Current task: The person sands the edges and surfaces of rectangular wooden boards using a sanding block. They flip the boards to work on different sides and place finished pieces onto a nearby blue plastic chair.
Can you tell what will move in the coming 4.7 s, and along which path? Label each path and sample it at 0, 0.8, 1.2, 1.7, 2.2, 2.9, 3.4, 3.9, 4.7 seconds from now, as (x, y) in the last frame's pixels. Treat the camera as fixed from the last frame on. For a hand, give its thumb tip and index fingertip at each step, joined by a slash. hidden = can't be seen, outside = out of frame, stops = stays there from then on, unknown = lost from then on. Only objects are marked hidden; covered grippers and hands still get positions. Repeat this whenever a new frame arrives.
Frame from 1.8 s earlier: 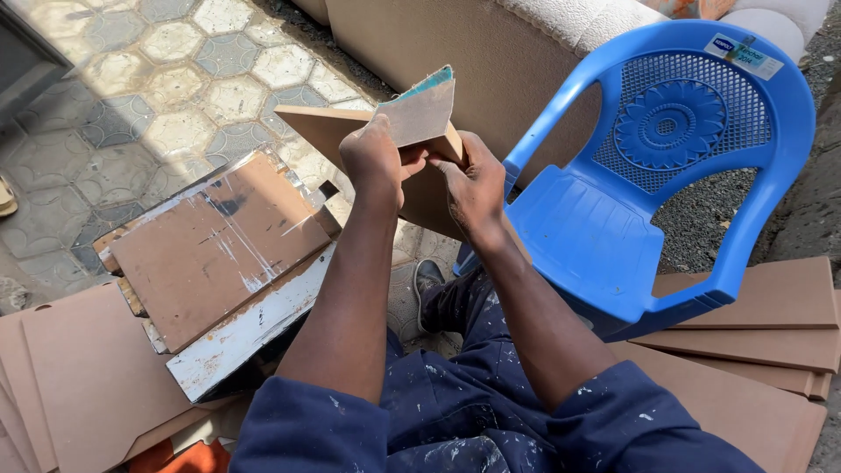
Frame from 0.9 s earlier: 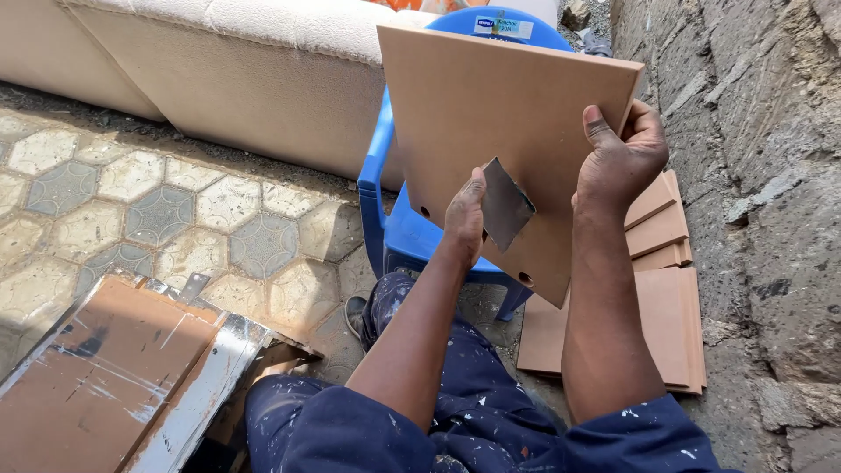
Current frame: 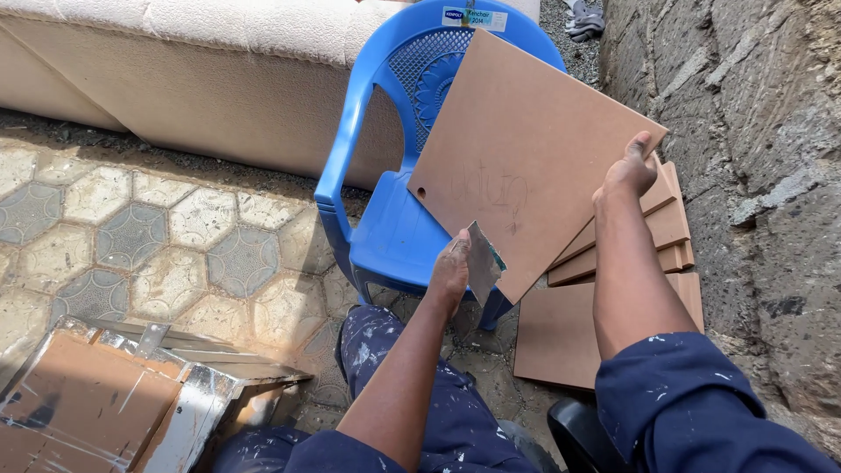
brown board with two hinge holes and scribbled writing: (528, 158) (514, 148) (510, 142) (469, 121) (478, 116) (463, 130) (462, 128) (460, 121) (455, 122)
folded grey sandpaper with teal edge: (482, 263) (525, 166) (547, 211) (528, 199) (472, 189) (440, 241) (420, 275) (427, 257) (412, 256)
left hand: (465, 231)/(469, 234) (519, 147)/(524, 142) (531, 171)/(523, 170) (504, 162)/(509, 162) (452, 151)/(454, 160) (419, 215)/(419, 223) (397, 250)/(397, 258) (403, 232)/(402, 243) (394, 236)/(394, 240)
right hand: (646, 127)/(640, 142) (617, 104)/(613, 119) (610, 123)/(605, 138) (577, 93)/(572, 104) (593, 76)/(586, 88) (533, 116)/(565, 93) (438, 264)/(455, 240) (462, 242)/(482, 224) (417, 223)/(425, 224)

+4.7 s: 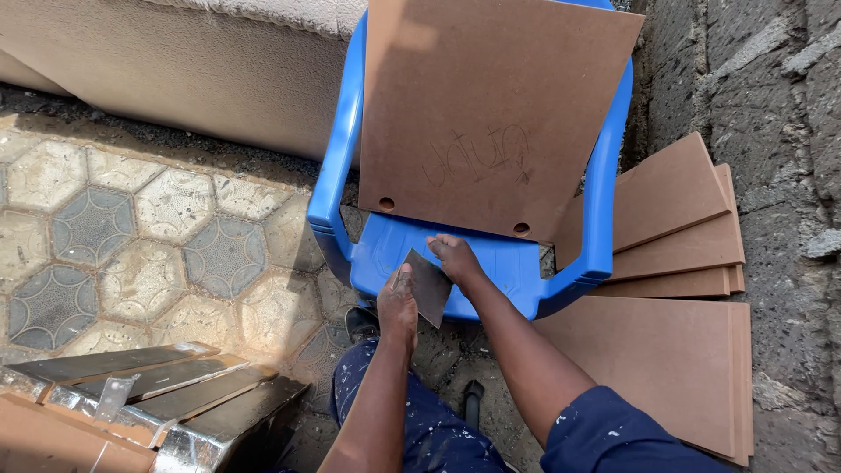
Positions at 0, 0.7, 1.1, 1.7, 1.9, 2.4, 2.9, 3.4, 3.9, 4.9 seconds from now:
folded grey sandpaper with teal edge: (427, 286) (318, 391) outside outside outside outside outside outside outside outside
left hand: (406, 265)/(403, 264) (280, 377)/(285, 369) outside outside outside outside outside outside outside outside
right hand: (430, 240)/(438, 235) (314, 364)/(299, 347) outside/(196, 461) outside outside outside outside outside outside outside

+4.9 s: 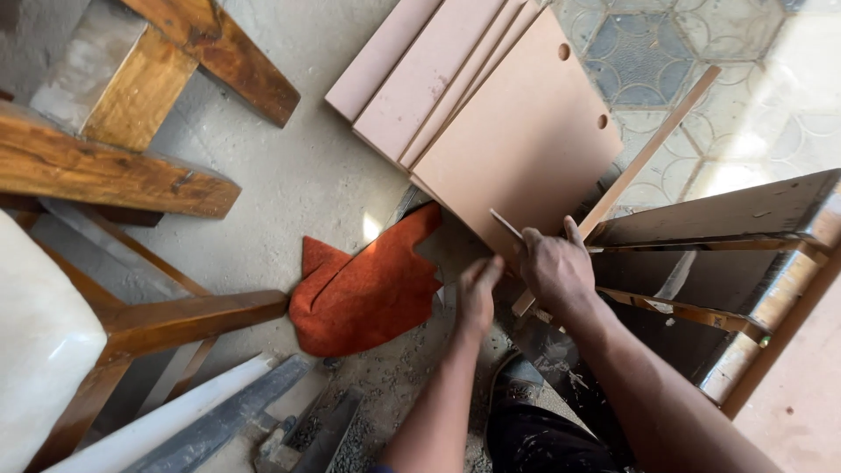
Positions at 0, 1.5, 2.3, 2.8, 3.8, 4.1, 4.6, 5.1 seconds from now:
folded grey sandpaper with teal edge: (510, 229) (591, 216) outside outside outside outside outside outside
plain brown board with notched edge: (628, 177) (632, 164) (806, 92) outside outside outside outside outside
left hand: (502, 256)/(503, 258) (560, 247)/(566, 260) outside/(689, 442) unknown
right hand: (519, 245)/(526, 254) (572, 241)/(560, 236) outside unknown

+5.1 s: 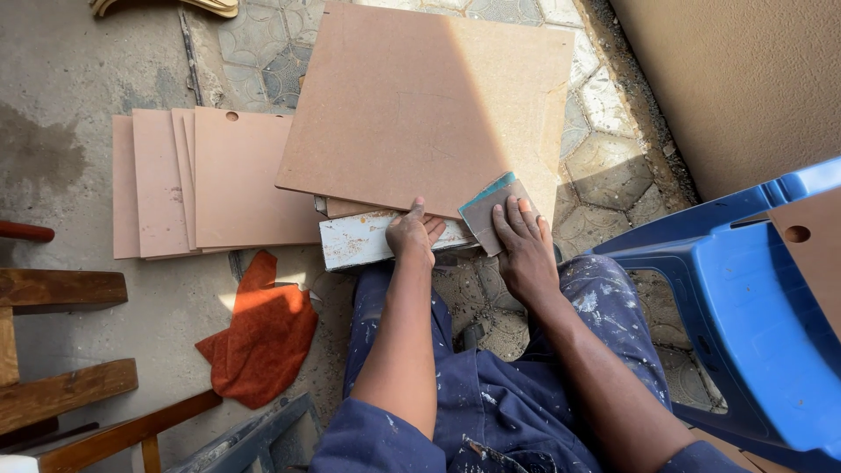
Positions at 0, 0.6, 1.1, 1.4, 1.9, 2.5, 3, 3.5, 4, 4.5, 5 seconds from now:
folded grey sandpaper with teal edge: (497, 213) (513, 206) (540, 164) (494, 198) (453, 233) (528, 188) (571, 180) (627, 209) (594, 192) (601, 219) (588, 213)
plain brown board with notched edge: (427, 112) (442, 146) (450, 137) (453, 138) (441, 173) (463, 136) (486, 117) (493, 119) (495, 118) (499, 111) (487, 113)
left hand: (417, 200)/(417, 209) (439, 221)/(455, 235) (543, 208)/(549, 231) (462, 208)/(461, 208) (419, 251)/(413, 257) (540, 240)/(541, 243) (556, 225)/(566, 239) (594, 210)/(573, 160) (596, 162)/(568, 125) (578, 167)/(561, 129) (571, 162)/(538, 125)
right hand: (505, 251)/(495, 206) (514, 242)/(513, 201) (536, 204)/(536, 167) (489, 238)/(491, 198) (446, 273)/(450, 234) (518, 226)/(525, 187) (567, 208)/(575, 186) (621, 210)/(626, 209) (594, 180)/(596, 174) (600, 164)/(575, 164) (609, 163)/(576, 170)

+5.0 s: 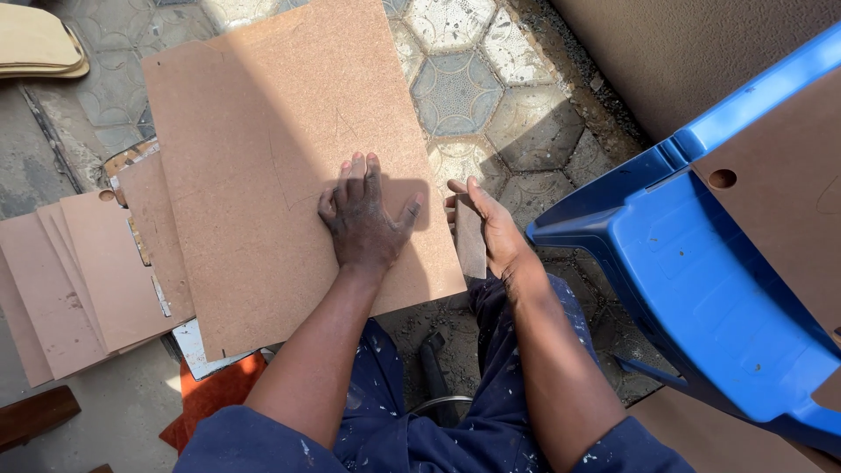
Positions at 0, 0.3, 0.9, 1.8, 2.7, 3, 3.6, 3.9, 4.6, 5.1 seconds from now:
folded grey sandpaper with teal edge: (469, 238) (460, 260) (452, 237) (460, 269) (485, 300) (483, 298) (463, 272) (438, 270) (456, 256) (420, 191)
plain brown board with notched edge: (300, 171) (300, 176) (283, 177) (295, 172) (287, 170) (293, 175) (295, 170) (282, 172) (285, 175) (279, 182)
left hand: (422, 195)/(374, 158) (424, 199)/(373, 153) (428, 206)/(378, 153) (438, 216)/(386, 171) (442, 207)/(379, 161) (442, 204)/(381, 159) (433, 199)/(382, 162) (383, 174)/(383, 170) (397, 187)/(386, 161) (385, 182)/(384, 161)
right hand: (471, 179)/(449, 186) (413, 223)/(445, 192) (445, 249)/(448, 224) (449, 275)/(449, 248) (481, 306)/(463, 273) (484, 306)/(464, 273) (455, 280)/(459, 236) (400, 284)/(444, 217) (425, 236)/(473, 214) (390, 137)/(435, 139)

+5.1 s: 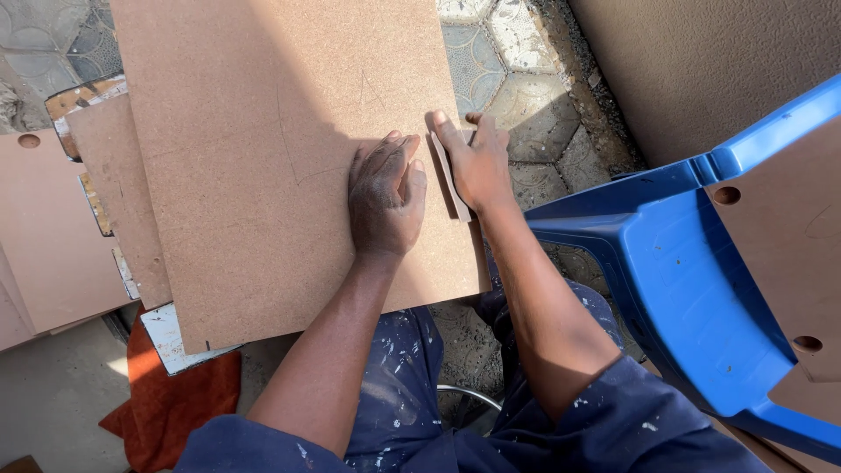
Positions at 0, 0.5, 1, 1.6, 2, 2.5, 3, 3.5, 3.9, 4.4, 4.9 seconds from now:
folded grey sandpaper with teal edge: (451, 176) (500, 260) (499, 260) (500, 255) (495, 259) (488, 243) (497, 273) (497, 288) (492, 273) (491, 278) (490, 247)
plain brown board with notched edge: (296, 151) (301, 144) (308, 148) (311, 151) (309, 150) stops
left hand: (420, 164)/(420, 140) (439, 175)/(426, 140) (451, 173)/(426, 135) (457, 175)/(422, 131) (458, 180)/(425, 133) (455, 177)/(422, 130) (473, 184)/(418, 122) (474, 183)/(414, 121) (473, 182)/(416, 123) (474, 183)/(415, 122) (462, 179)/(415, 121)
right hand: (433, 113)/(468, 119) (490, 199)/(441, 223) (477, 237)/(459, 233) (500, 221)/(470, 223) (474, 219)/(450, 214) (482, 179)/(444, 187) (477, 219)/(447, 210) (472, 261)/(458, 245) (467, 244)/(452, 238) (482, 234)/(478, 231) (489, 190)/(438, 201)

